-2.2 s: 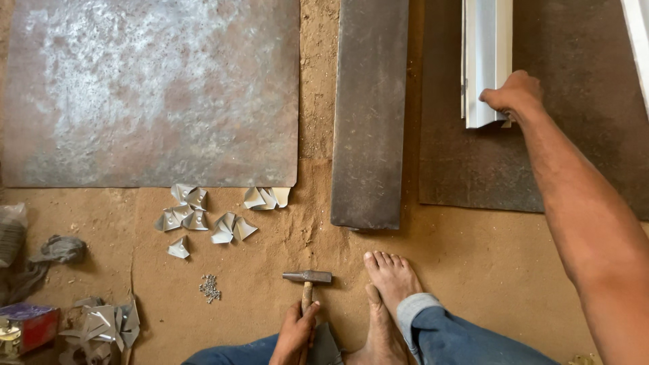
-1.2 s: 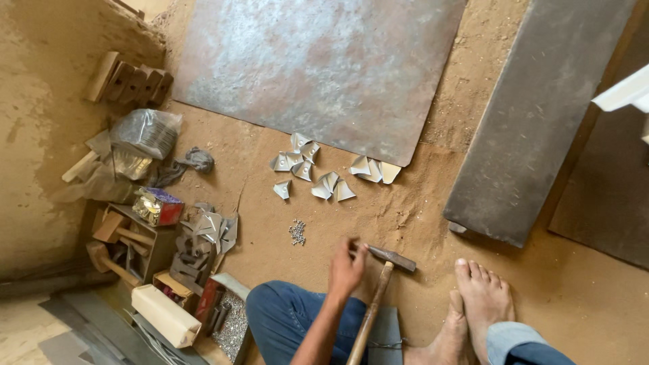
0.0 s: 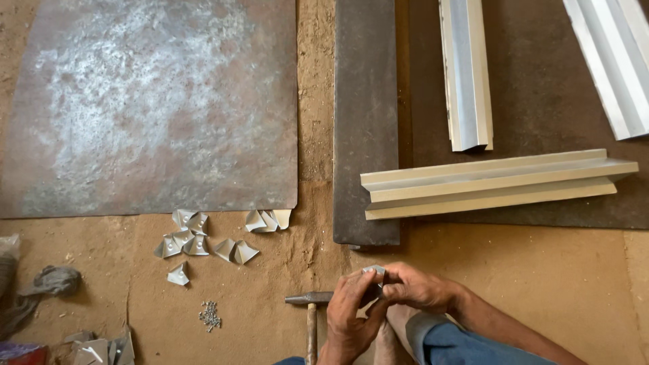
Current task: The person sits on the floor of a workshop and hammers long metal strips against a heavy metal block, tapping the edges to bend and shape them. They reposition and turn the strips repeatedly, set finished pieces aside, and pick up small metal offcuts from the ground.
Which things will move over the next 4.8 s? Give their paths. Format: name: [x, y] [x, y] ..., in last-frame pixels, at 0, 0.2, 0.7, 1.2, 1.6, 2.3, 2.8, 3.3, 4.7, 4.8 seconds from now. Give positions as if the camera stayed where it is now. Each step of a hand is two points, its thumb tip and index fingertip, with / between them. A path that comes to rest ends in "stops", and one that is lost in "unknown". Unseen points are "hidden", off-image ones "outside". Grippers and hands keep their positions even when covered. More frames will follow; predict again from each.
wooden-handled hammer: [311, 324] [311, 324] [311, 324] [311, 324] [311, 324] [272, 253] [280, 291] [301, 332] stops
long folded metal strip: [495, 185] [495, 185] [492, 183] [437, 199] [439, 196] [435, 198] [438, 194] [366, 88] [419, 133] [413, 137]
small folded metal corner piece: [372, 275] [371, 269] [336, 261] [307, 217] [317, 214] [310, 197] [311, 199] hidden hidden hidden
left hand: [384, 296]/[371, 270] [384, 293]/[376, 270] [351, 268]/[334, 241] [317, 230]/[308, 204] [325, 244]/[310, 227] [292, 256]/[281, 243] [297, 300]/[288, 285] [227, 307]/[206, 304] [385, 241]/[382, 232] [382, 245]/[376, 234]
right hand: [381, 293]/[355, 286] [378, 294]/[354, 282] [388, 215]/[388, 175] [342, 230]/[341, 195] [309, 235]/[307, 199] [302, 217]/[303, 183] [300, 214]/[305, 186] [343, 218]/[334, 176] [400, 246]/[415, 214] [397, 251]/[410, 219]

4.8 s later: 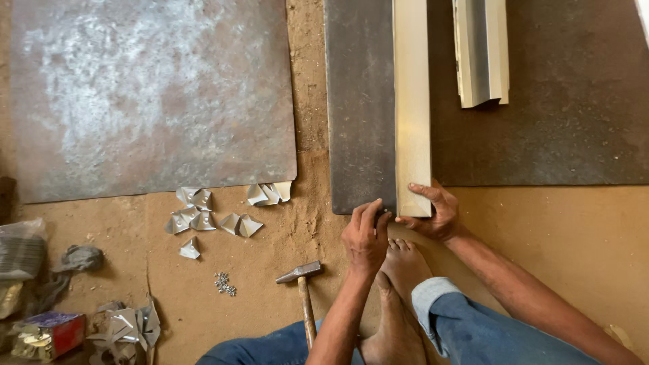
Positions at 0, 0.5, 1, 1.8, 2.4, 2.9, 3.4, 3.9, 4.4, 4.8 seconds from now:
wooden-handled hammer: [306, 301] [313, 298] [351, 256] [341, 319] [351, 261] [327, 315] stops
long folded metal strip: [412, 96] [387, 94] [383, 93] [383, 99] [386, 93] [357, 121] [363, 104] [363, 104] [370, 93] [313, 105]
left hand: [383, 214]/[377, 203] [321, 324]/[312, 300] [353, 285]/[338, 278] [341, 321]/[332, 299] [344, 296]/[334, 287] [228, 294]/[223, 288] [215, 271]/[206, 267] [347, 208]/[342, 202] [376, 201]/[349, 176] [331, 221]/[319, 200]
right hand: [399, 220]/[412, 186] [377, 222]/[386, 187] [377, 220]/[382, 189] [381, 220]/[376, 185] [379, 220]/[376, 181] [373, 207]/[365, 165] [417, 192]/[433, 155] [404, 175]/[418, 142] [386, 117]/[393, 120] [329, 147]/[339, 158]

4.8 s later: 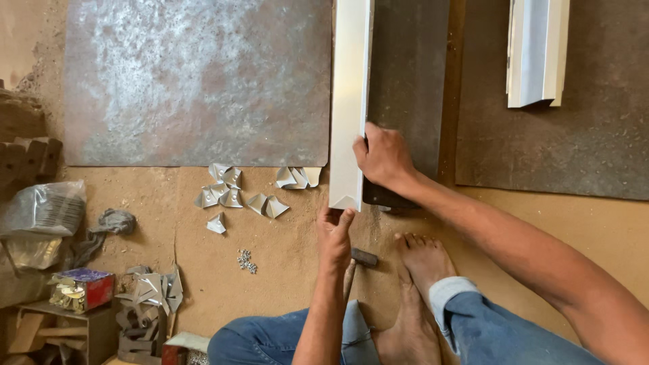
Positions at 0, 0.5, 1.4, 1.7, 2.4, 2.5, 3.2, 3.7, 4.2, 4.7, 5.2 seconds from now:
wooden-handled hammer: [350, 279] [350, 279] [356, 283] [337, 257] [284, 296] [290, 324] [351, 253] [340, 239] [337, 290] [324, 295] [324, 295]
long folded metal strip: [351, 93] [378, 101] [381, 104] [379, 101] [378, 103] [377, 112] [402, 99] [401, 94] [407, 116] [437, 132] [503, 148]
small folded metal corner piece: [346, 203] [371, 201] [371, 199] [371, 199] [370, 200] [369, 201] hidden hidden hidden hidden hidden
small folded metal corner piece: [216, 224] [216, 224] [216, 224] [216, 224] [216, 224] [216, 224] [216, 224] [216, 224] [216, 224] [215, 223] [394, 247]
left hand: [356, 210]/[345, 190] [379, 208]/[370, 190] [355, 292]/[346, 277] [342, 270]/[327, 265] [279, 350]/[274, 331] [340, 285]/[333, 274] [363, 263]/[359, 256] [381, 231]/[369, 232] [350, 279]/[340, 273] [228, 215]/[221, 216] [407, 268]/[395, 240]
right hand: [361, 137]/[369, 149] [384, 215]/[373, 163] [390, 211]/[369, 171] [385, 211]/[369, 171] [384, 214]/[365, 167] [385, 214]/[365, 166] [377, 132]/[399, 149] [379, 125]/[419, 75] [395, 175]/[412, 132] [412, 256]/[406, 240] [405, 258]/[387, 234]

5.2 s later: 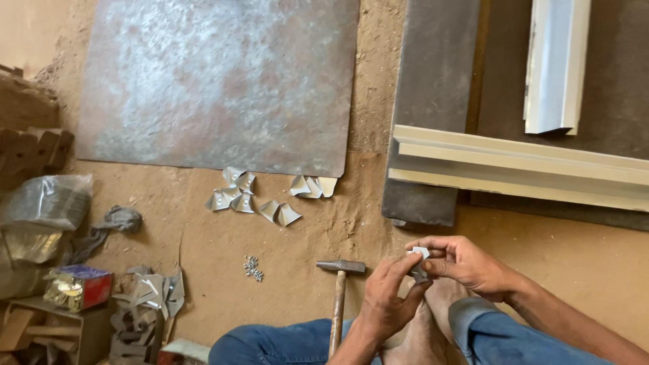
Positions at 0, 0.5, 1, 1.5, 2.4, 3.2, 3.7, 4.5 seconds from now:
wooden-handled hammer: [339, 302] [339, 302] [339, 302] [339, 302] [310, 218] [345, 307] stops
long folded metal strip: [527, 167] [527, 167] [506, 184] [498, 182] [491, 176] [495, 143] [444, 107] [478, 115]
small folded metal corner piece: [419, 261] [400, 254] [355, 186] [368, 184] [355, 169] [362, 182] hidden hidden
left hand: [427, 283]/[419, 254] [412, 265]/[395, 237] [364, 199]/[357, 171] [371, 207]/[359, 185] [325, 217]/[320, 206] [319, 284]/[311, 276] [256, 261]/[248, 254] [425, 241]/[417, 238]
right hand: [426, 272]/[405, 248] [415, 231]/[419, 197] [388, 206]/[395, 167] [362, 205]/[361, 165] [347, 186]/[353, 158] [363, 197]/[366, 175] [394, 209]/[408, 161] [441, 206]/[468, 177]

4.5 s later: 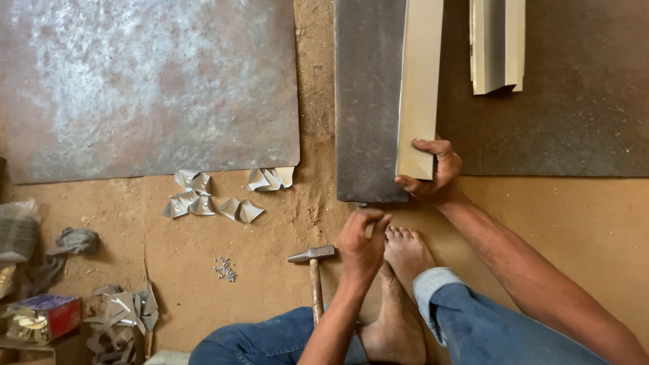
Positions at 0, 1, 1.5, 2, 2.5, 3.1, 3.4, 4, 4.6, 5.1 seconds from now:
wooden-handled hammer: [315, 287] [356, 274] [369, 258] [273, 313] [335, 301] [306, 240] stops
long folded metal strip: [420, 81] [405, 89] [403, 98] [403, 95] [402, 103] [379, 127] [382, 107] [390, 29] [376, 77] [367, 93]
left hand: [386, 217]/[378, 215] [352, 300]/[342, 283] [364, 274]/[347, 264] [356, 312]/[347, 286] [349, 283]/[344, 273] [290, 300]/[284, 294] [231, 266]/[229, 257] [340, 197]/[336, 188] [347, 194]/[335, 186] [361, 204]/[332, 174]
right hand: [396, 180]/[419, 146] [381, 208]/[398, 179] [379, 206]/[390, 176] [381, 210]/[386, 168] [386, 202]/[386, 163] [382, 187]/[369, 168] [386, 193]/[381, 160] [371, 193]/[371, 160] [392, 161]/[390, 133] [375, 111]/[377, 123]

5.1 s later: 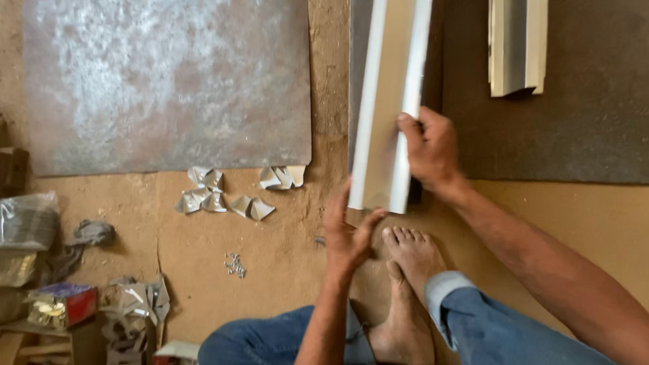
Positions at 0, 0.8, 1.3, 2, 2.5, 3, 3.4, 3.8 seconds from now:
wooden-handled hammer: [321, 241] [321, 241] [337, 286] [356, 275] [338, 247] [318, 292] [276, 303] [308, 285]
long folded metal strip: [391, 96] [351, 105] [353, 98] [355, 107] [353, 96] [353, 99] stops
small folded metal corner piece: [376, 201] [359, 201] stops
left hand: [382, 208]/[352, 178] [362, 203]/[349, 184] [342, 307]/[340, 290] [347, 282]/[336, 272] [344, 271]/[330, 268] [303, 323]/[310, 322] [279, 300]/[275, 291] [323, 305]/[319, 311]
right hand: [399, 114]/[400, 127] [369, 217]/[353, 163] [375, 212]/[355, 170] [379, 209]/[355, 170] [375, 212]/[355, 172] [378, 213]/[351, 165] [379, 214]/[351, 165] [350, 207]/[339, 160]

